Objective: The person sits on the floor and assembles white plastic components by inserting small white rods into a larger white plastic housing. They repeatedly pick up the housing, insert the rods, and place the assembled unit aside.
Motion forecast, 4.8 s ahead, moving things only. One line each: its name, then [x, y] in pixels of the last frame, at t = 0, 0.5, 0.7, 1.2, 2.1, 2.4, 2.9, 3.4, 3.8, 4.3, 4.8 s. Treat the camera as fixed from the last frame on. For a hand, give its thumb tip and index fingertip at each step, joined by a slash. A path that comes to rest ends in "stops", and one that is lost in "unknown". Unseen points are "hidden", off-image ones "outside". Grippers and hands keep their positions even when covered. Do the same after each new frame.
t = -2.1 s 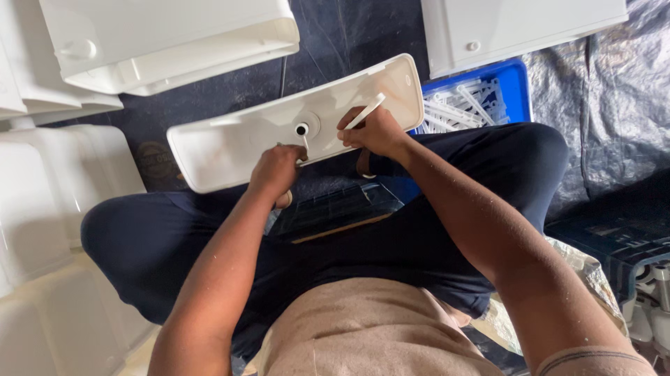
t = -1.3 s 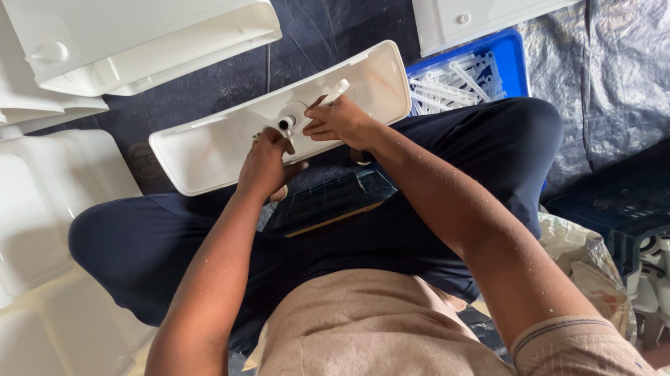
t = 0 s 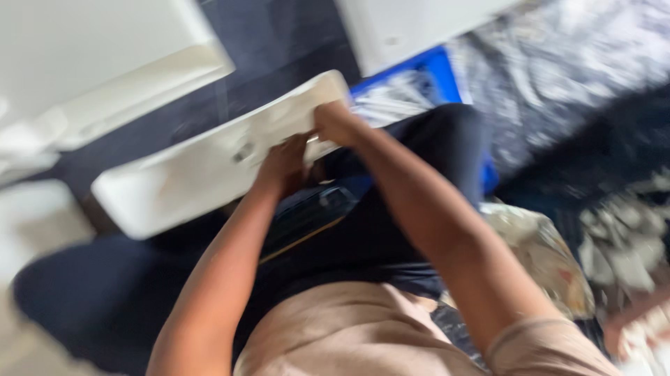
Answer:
white plastic cistern tank: [222, 157] [273, 143] [280, 144] [281, 147] [260, 144] [245, 144] [238, 143] [238, 138] [244, 138] [249, 136] [243, 138]
small white flush handle: hidden hidden hidden hidden hidden [569, 250] [343, 186] [347, 186] [350, 186] [349, 161] [342, 147]
left hand: [307, 168]/[311, 134] [307, 166]/[313, 134] [308, 166]/[316, 133] [311, 167]/[319, 134] [316, 157]/[326, 123] [322, 159]/[328, 121] [313, 157]/[327, 126] [317, 156]/[326, 124] stops
right hand: [326, 137]/[323, 132] [553, 208]/[540, 197] [503, 268]/[498, 263] [484, 278]/[489, 271] [483, 270]/[485, 271] [588, 243]/[569, 238] [346, 186]/[350, 175] [360, 242]/[354, 229] [354, 196]/[350, 184] [350, 167]/[344, 152] [347, 167]/[338, 159]

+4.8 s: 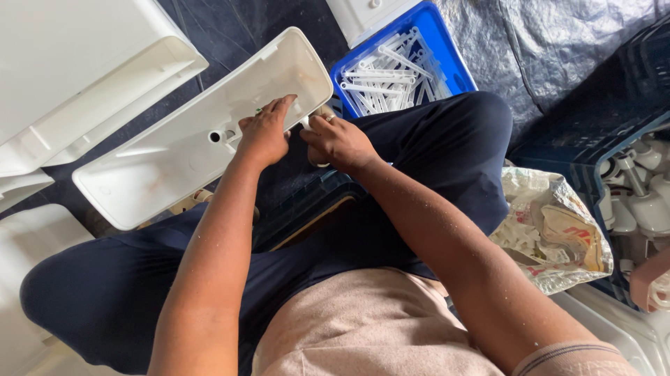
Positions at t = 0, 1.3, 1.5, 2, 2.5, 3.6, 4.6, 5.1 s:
white plastic cistern tank: [202, 128] [200, 139] [198, 138] [195, 132] [194, 132] [237, 128] [219, 134] [193, 164]
white plastic lever rod: [259, 125] [255, 132] [255, 133] [254, 130] [253, 132] hidden hidden [258, 150]
left hand: [288, 134]/[293, 96] [293, 139]/[285, 101] [298, 136]/[286, 99] [300, 133]/[284, 100] [298, 134]/[286, 101] [303, 138]/[293, 114] [316, 134]/[299, 105] [305, 150]/[286, 130]
right hand: [318, 143]/[306, 136] [309, 127]/[302, 120] [307, 129]/[302, 121] [309, 130]/[309, 96] [327, 97]/[326, 97] unknown

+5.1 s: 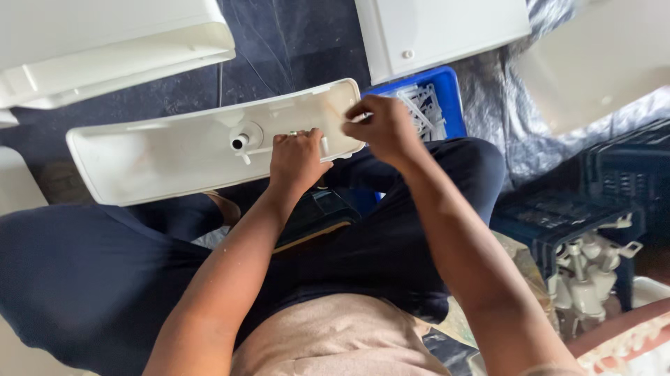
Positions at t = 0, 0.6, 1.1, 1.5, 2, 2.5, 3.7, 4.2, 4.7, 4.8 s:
white plastic cistern tank: [215, 143] [214, 144] [215, 143] [215, 142] [216, 140] [214, 138] [216, 136] [215, 134] [220, 130] [221, 134]
left hand: [328, 163]/[316, 139] [330, 161]/[311, 140] [331, 160]/[312, 131] [330, 158]/[315, 132] [330, 158]/[317, 130] [330, 157]/[318, 129] [330, 157]/[318, 126] [333, 155]/[318, 128] [317, 143]/[317, 125] [318, 144]/[319, 128]
right hand: [352, 129]/[358, 116] [325, 126]/[321, 119] [321, 127]/[320, 122] [322, 125]/[320, 113] [331, 125]/[322, 107] [326, 124]/[324, 107] [328, 122]/[323, 118] [344, 150]/[333, 113] [333, 147]/[330, 126] [331, 154]/[331, 130]

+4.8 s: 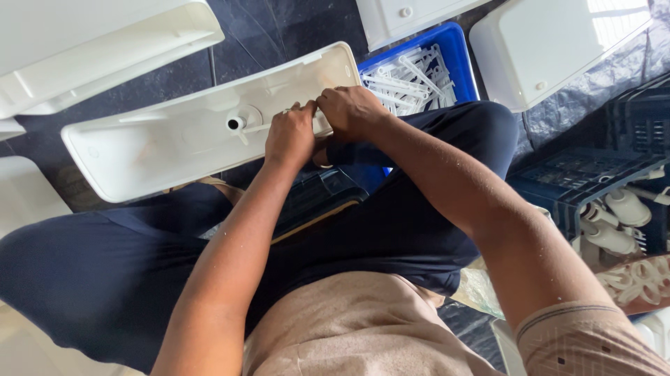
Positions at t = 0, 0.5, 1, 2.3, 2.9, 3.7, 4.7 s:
white plastic cistern tank: [213, 123] [208, 120] [208, 124] [244, 122] [256, 128] [195, 116] [239, 39]
white plastic lever rod: [277, 125] [277, 124] [275, 125] [280, 126] [271, 124] [258, 122] [299, 33]
small white flush handle: hidden hidden hidden hidden hidden [321, 100] [383, 17]
left hand: [312, 125]/[311, 108] [322, 136]/[308, 116] [323, 136]/[309, 109] [317, 133]/[314, 126] [327, 144]/[320, 142] [204, 159]/[207, 163] [225, 141]/[224, 141]
right hand: [327, 133]/[324, 108] [340, 133]/[328, 57] [327, 134]/[322, 106] [339, 130]/[325, 108] [342, 135]/[333, 123] [329, 102]/[323, 84] outside

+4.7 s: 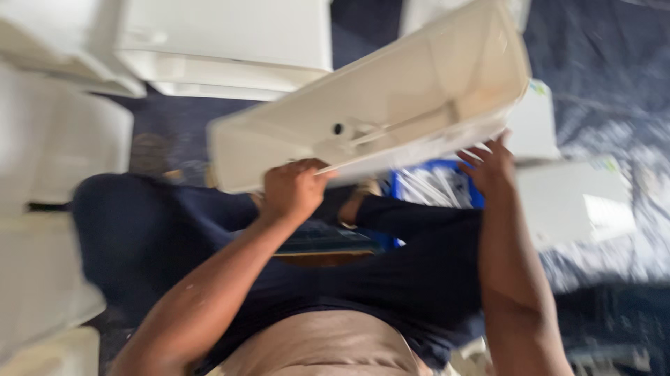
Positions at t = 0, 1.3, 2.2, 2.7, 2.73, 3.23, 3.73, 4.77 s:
white plastic cistern tank: [372, 110] [228, 39] [217, 11] stops
white plastic cistern tank: [461, 13] [461, 13] [484, 17] outside outside [349, 152] [286, 152] [300, 150]
left hand: [325, 167]/[322, 167] [255, 39]/[237, 40] [283, 222]/[270, 211] [326, 172]/[315, 156] [329, 167]/[319, 151] [220, 120]/[238, 106] [180, 142]/[169, 130] [295, 163]/[286, 158]
right hand: [503, 127]/[472, 133] [454, 111]/[438, 120] [526, 17]/[535, 26] [598, 84]/[604, 76] [592, 114]/[597, 107] [448, 223]/[440, 207] [369, 188]/[368, 184] [538, 250]/[528, 260]

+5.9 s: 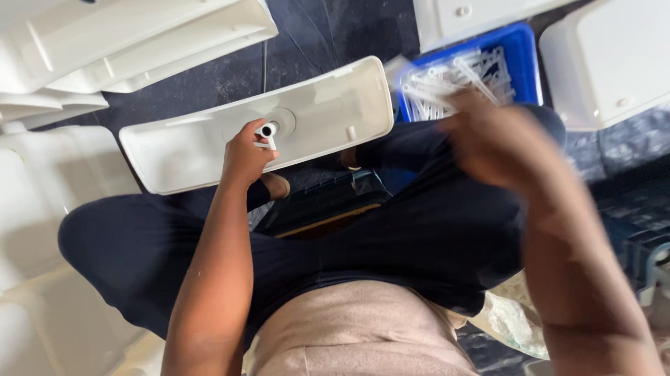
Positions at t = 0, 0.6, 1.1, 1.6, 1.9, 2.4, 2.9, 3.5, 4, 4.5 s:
white plastic cistern tank: [259, 125] [259, 125] [259, 125] [259, 125] [259, 125] [244, 121] [235, 123] [311, 107] [247, 123] [246, 123]
white plastic lever rod: [424, 86] [296, 134] [297, 136] [303, 134] [302, 133] [314, 135] [309, 136] [312, 136] stops
small white flush handle: hidden hidden hidden hidden hidden hidden hidden [511, 249] [596, 218] [361, 151]
left hand: [277, 154]/[265, 121] [277, 152]/[265, 120] [281, 145]/[264, 119] [273, 151]/[266, 114] [274, 122]/[271, 99] [318, 152]/[317, 123] [331, 149]/[333, 119] [316, 146]/[322, 122] [337, 149]/[345, 117] [340, 147]/[345, 114]
right hand: [472, 120]/[452, 108] [311, 143]/[305, 136] [311, 145]/[305, 137] [319, 134]/[312, 125] [323, 131]/[312, 123] [352, 124]/[336, 115] [351, 127]/[341, 110] [505, 262]/[514, 257] [581, 238]/[591, 228] [370, 160]/[370, 153]

